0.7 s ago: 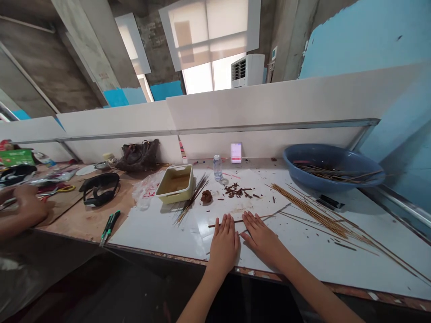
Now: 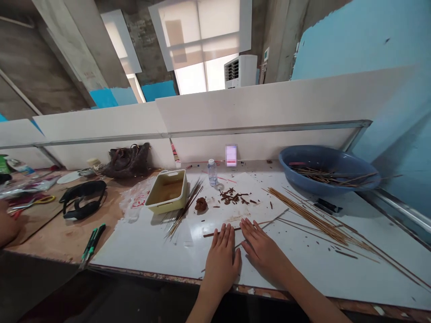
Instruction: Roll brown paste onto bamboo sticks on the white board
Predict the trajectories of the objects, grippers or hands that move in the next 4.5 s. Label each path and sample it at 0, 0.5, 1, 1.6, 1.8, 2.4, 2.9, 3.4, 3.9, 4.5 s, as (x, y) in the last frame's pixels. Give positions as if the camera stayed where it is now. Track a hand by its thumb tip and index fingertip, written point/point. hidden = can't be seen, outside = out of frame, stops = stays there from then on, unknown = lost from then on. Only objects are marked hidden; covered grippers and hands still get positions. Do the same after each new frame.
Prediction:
left hand: (236, 248)/(236, 227) (236, 248)/(236, 227) (234, 248)/(236, 227) (234, 245)/(235, 225) (233, 248)/(234, 227) (231, 246)/(230, 229) (231, 243)/(229, 226) (229, 242)/(225, 226) (227, 242)/(225, 225) (227, 237)/(222, 222)
right hand: (243, 243)/(238, 224) (242, 243)/(237, 225) (241, 243)/(237, 225) (238, 241)/(232, 222) (233, 246)/(232, 226) (236, 246)/(235, 227) (235, 242)/(236, 224) (237, 242)/(237, 226) (236, 241)/(237, 224) (237, 236)/(239, 219)

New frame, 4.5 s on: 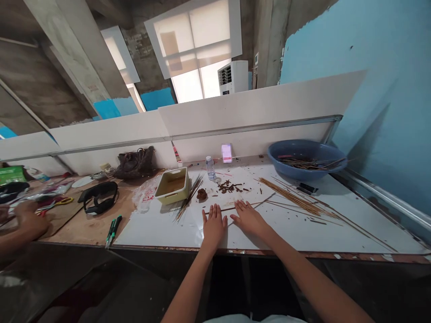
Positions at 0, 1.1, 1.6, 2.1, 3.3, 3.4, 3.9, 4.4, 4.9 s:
left hand: (223, 217)/(220, 207) (222, 216)/(220, 206) (221, 215)/(219, 206) (221, 217)/(218, 206) (220, 228)/(218, 214) stops
right hand: (231, 216)/(234, 204) (233, 215)/(236, 203) (234, 215)/(236, 203) (235, 216)/(236, 204) (239, 225)/(239, 209) (239, 224)/(239, 209) (239, 220)/(239, 207) (239, 220)/(240, 206) (235, 220)/(238, 207)

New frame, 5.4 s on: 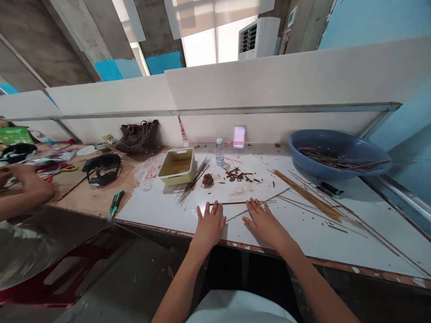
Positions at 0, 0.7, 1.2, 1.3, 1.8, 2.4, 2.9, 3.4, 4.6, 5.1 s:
left hand: (222, 218)/(223, 205) (217, 221)/(216, 205) (219, 212)/(217, 197) (219, 209)/(217, 194) (236, 215)/(235, 201) (233, 216)/(234, 201) (233, 211)/(232, 198) (235, 213)/(233, 198) (235, 215)/(229, 199) (236, 212)/(229, 196)
right hand: (243, 217)/(246, 202) (238, 217)/(242, 200) (239, 218)/(242, 201) (239, 218)/(242, 201) (240, 217)/(240, 202) (235, 215)/(236, 200) (235, 210)/(237, 198) (233, 210)/(239, 198) (236, 213)/(240, 200) (238, 210)/(241, 197)

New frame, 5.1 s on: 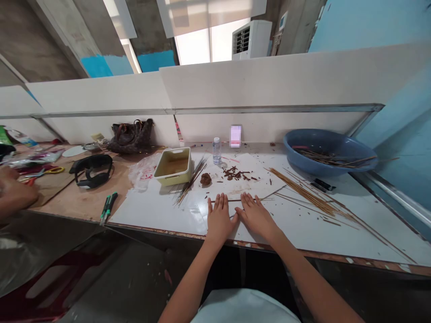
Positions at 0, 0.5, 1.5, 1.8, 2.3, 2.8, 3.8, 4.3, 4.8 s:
left hand: (235, 211)/(227, 196) (235, 211)/(226, 196) (226, 212)/(224, 200) (227, 211)/(222, 199) (227, 212)/(223, 199) (227, 205)/(222, 195) (226, 209)/(222, 197) (225, 211)/(222, 198) (224, 206)/(221, 194)

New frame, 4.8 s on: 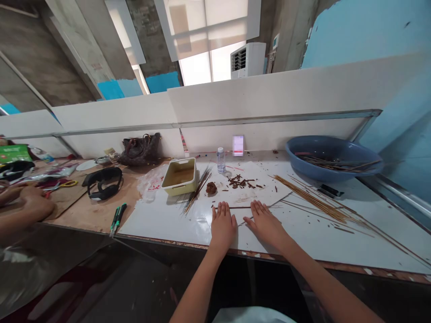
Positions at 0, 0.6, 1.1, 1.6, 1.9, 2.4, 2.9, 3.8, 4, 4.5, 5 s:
left hand: (230, 214)/(227, 202) (233, 212)/(227, 200) (232, 214)/(227, 201) (233, 216)/(227, 205) (233, 209)/(226, 199) (232, 213)/(226, 201) (230, 214)/(225, 203) (228, 216)/(224, 203) (228, 221)/(224, 207) stops
right hand: (243, 216)/(249, 202) (245, 213)/(249, 200) (247, 215)/(249, 202) (246, 218)/(251, 204) (245, 210)/(249, 198) (247, 213)/(250, 200) (248, 215)/(251, 202) (248, 214)/(251, 200) (250, 221)/(251, 205) stops

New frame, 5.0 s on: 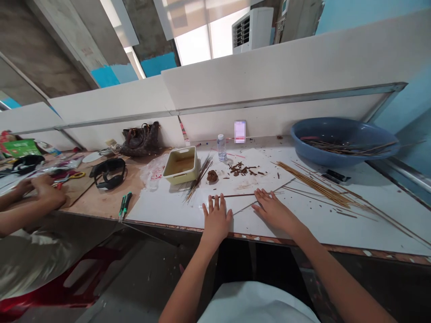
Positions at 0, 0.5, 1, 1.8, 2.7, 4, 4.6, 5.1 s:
left hand: (227, 209)/(222, 194) (215, 183)/(218, 172) (240, 199)/(239, 187) (242, 205)/(241, 192) (241, 207)/(237, 194) (239, 206)/(233, 195) (237, 206)/(232, 194) (236, 202)/(231, 191)
right hand: (253, 205)/(252, 191) (252, 205)/(253, 189) (250, 201)/(252, 186) (243, 206)/(244, 193) (245, 208)/(248, 194) (247, 209)/(251, 195) (245, 208)/(250, 194) (244, 203)/(250, 190)

